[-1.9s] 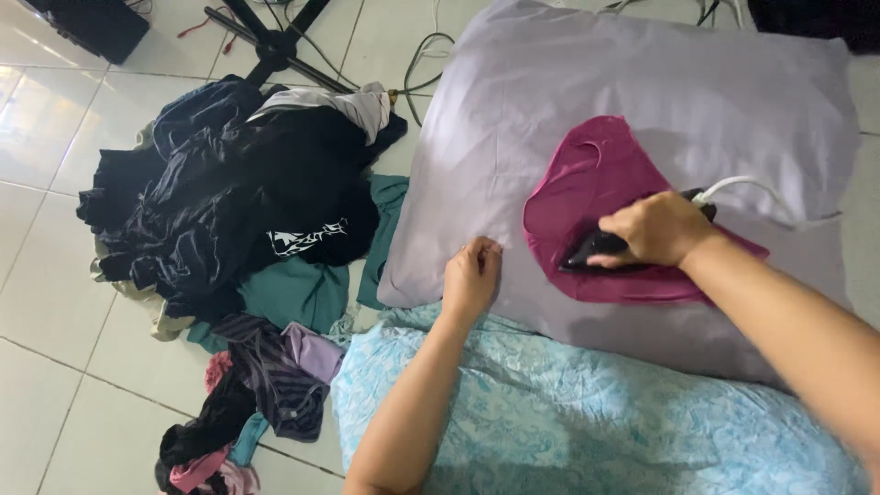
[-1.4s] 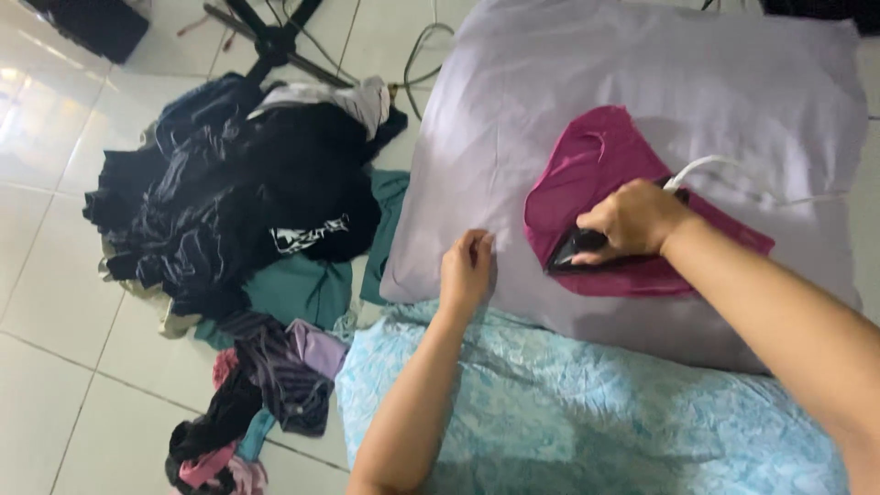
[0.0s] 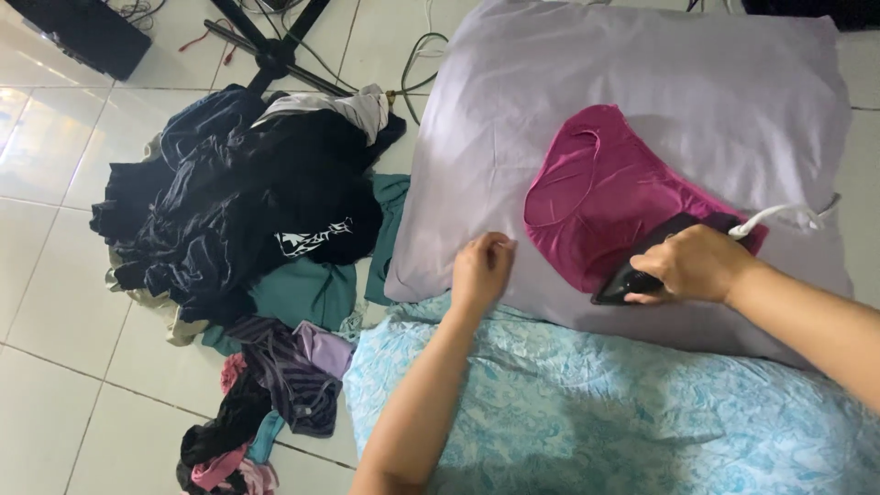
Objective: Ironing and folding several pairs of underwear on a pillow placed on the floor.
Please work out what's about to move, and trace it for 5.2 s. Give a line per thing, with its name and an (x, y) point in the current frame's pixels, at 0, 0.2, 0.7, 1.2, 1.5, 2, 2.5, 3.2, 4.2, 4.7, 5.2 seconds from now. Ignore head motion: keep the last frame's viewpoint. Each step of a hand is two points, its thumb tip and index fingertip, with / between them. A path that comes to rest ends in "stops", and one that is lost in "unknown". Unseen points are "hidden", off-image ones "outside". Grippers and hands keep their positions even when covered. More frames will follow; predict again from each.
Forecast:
black clothes iron: (667, 264) (654, 233) (639, 166) (641, 183) (631, 214) (646, 221) (596, 222) hidden (632, 245) (680, 264) outside
left hand: (506, 242)/(501, 240) (531, 236)/(517, 240) (535, 228)/(525, 235) (519, 227)/(517, 228) (503, 220)/(505, 222) (503, 220)/(502, 222) (475, 218)/(481, 219) (465, 221)/(475, 224) (463, 226)/(470, 227) (470, 227)/(476, 228) (644, 259)/(650, 222)
right hand: (626, 296)/(645, 264) (620, 236)/(661, 216) (597, 147)/(636, 133) (604, 156)/(643, 146) (585, 208)/(620, 188) (597, 208)/(628, 180) (561, 229)/(578, 196) unknown

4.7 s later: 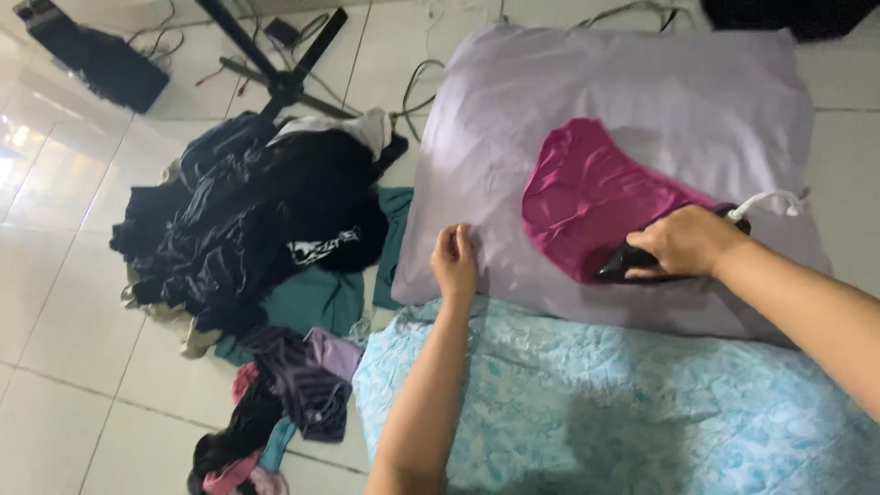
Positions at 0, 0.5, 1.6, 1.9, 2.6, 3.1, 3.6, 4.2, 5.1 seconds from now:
black clothes iron: (660, 254) outside outside outside outside outside outside outside (675, 242)
magenta satin underwear: (605, 201) (605, 201) (599, 225) (600, 211) (605, 261) (612, 246) (601, 240) stops
left hand: (463, 224)/(469, 226) (621, 245)/(624, 211) (581, 129)/(550, 123) (560, 113)/(547, 128) (491, 282)/(499, 276) (509, 206)/(508, 202) (570, 249)/(559, 217) (562, 250)/(555, 215) (513, 239)/(503, 215)
right hand: (630, 271)/(653, 244) outside (829, 258)/(869, 271) (722, 197)/(738, 194) (745, 313)/(738, 302) (716, 226)/(727, 221) (599, 226)/(602, 193) outside (643, 242)/(670, 220)

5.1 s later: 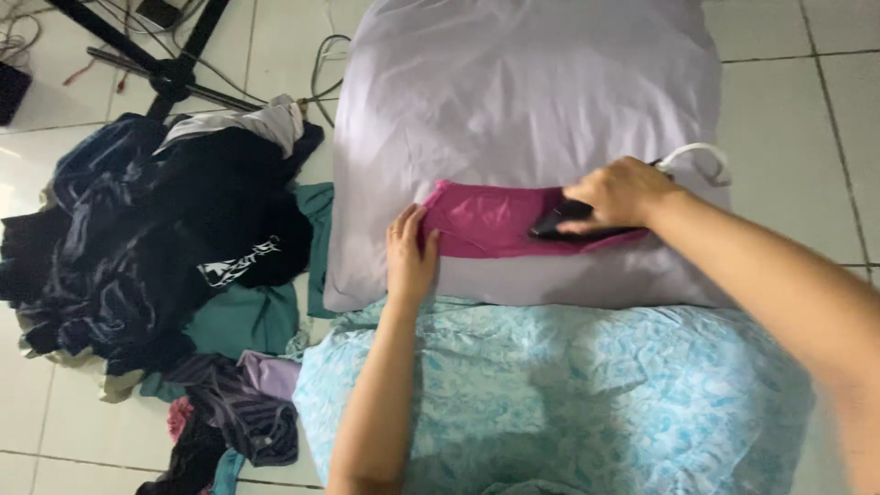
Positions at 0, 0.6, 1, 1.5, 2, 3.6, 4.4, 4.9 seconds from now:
black clothes iron: (594, 214) (605, 214) (599, 203) (593, 217) (603, 230) (836, 210) stops
magenta satin underwear: (523, 220) (523, 220) (523, 220) (523, 220) (523, 220) (523, 220) (538, 313) (592, 368)
left hand: (434, 231)/(421, 208) (432, 236)/(418, 211) (430, 236)/(418, 210) (427, 236)/(416, 209) (428, 240)/(418, 213) (535, 232)/(510, 193) (505, 296)/(508, 276) (578, 346)/(595, 379)
right hand: (559, 221)/(584, 196) (567, 226)/(596, 201) (563, 215)/(592, 192) (561, 222)/(588, 198) (568, 236)/(594, 209) (814, 240)/(839, 238) (526, 308)/(509, 278) (713, 408)/(730, 365)

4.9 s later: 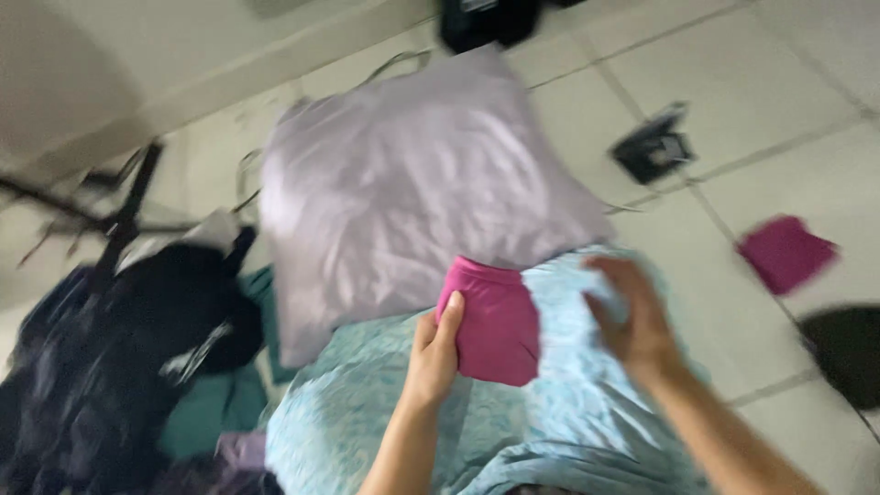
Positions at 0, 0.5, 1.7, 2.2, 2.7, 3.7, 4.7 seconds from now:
magenta satin underwear: (492, 320) (640, 364) (770, 247) hidden hidden hidden hidden
dark purple striped underwear: outside outside outside outside outside outside (429, 362)
left hand: (458, 297)/(485, 321) (650, 345)/(646, 321) (597, 357)/(602, 341) (287, 412)/(277, 395) outside outside (244, 420)/(255, 427)
right hand: (577, 310)/(576, 274) (676, 360)/(656, 347) (718, 230)/(743, 206) unknown

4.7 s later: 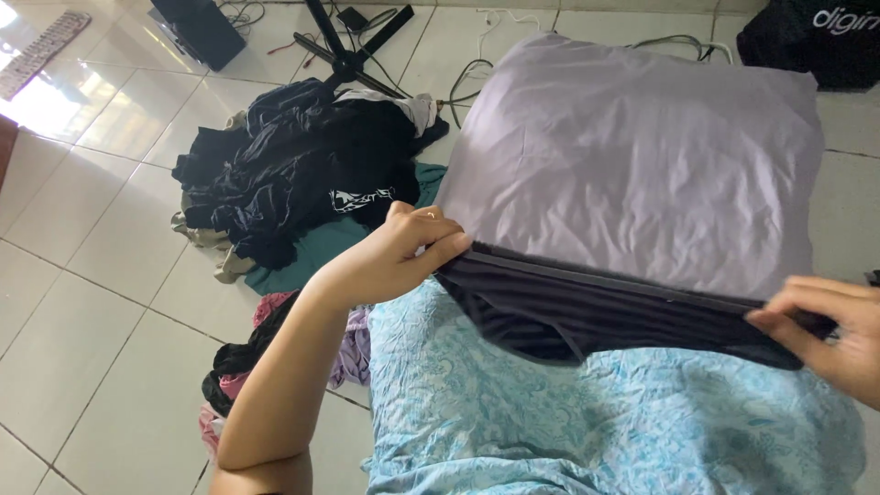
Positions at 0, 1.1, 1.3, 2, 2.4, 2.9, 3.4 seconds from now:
dark purple striped underwear: (605, 313) (572, 318) (583, 295) (605, 183) (598, 212) (591, 192) (609, 253)
left hand: (467, 247)/(458, 259) (446, 266)/(449, 260) (435, 234)/(448, 235) (489, 224)/(496, 213) (489, 220)/(479, 226) (511, 191)/(503, 173) (571, 256)/(572, 242)
right hand: (753, 321)/(761, 323) (688, 377)/(686, 323) (749, 337)/(723, 332) (714, 271)/(720, 261) (710, 263)/(707, 252) (589, 194)/(599, 177) (596, 245)/(575, 241)

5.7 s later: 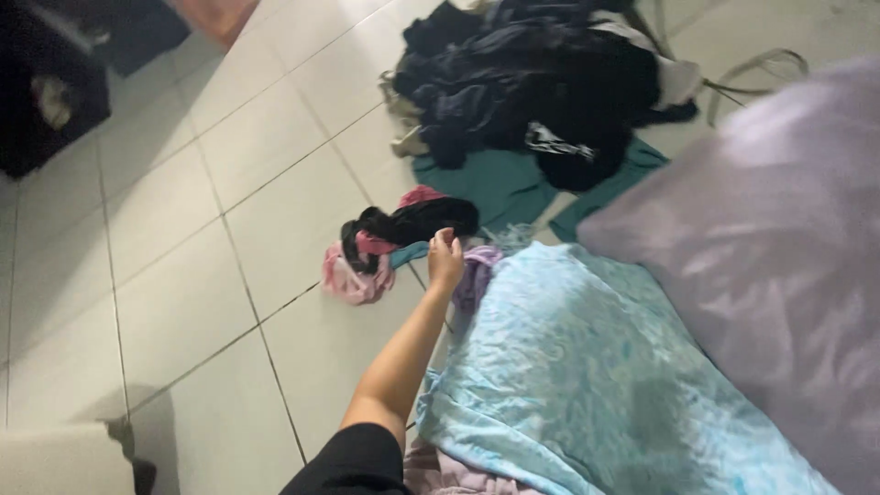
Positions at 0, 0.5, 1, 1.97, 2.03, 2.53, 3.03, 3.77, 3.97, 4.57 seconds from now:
black underwear: (429, 219) (429, 216) (572, 165) outside outside (772, 345) outside outside (743, 428) (677, 437)
left hand: (458, 240)/(451, 230) (446, 194)/(437, 193) (574, 105)/(582, 101) (672, 328)/(670, 337) (716, 275)/(702, 293) (762, 325)/(791, 288) (796, 465)/(858, 450) (666, 389)/(673, 397) (689, 321)/(710, 328) (616, 352)/(639, 334)

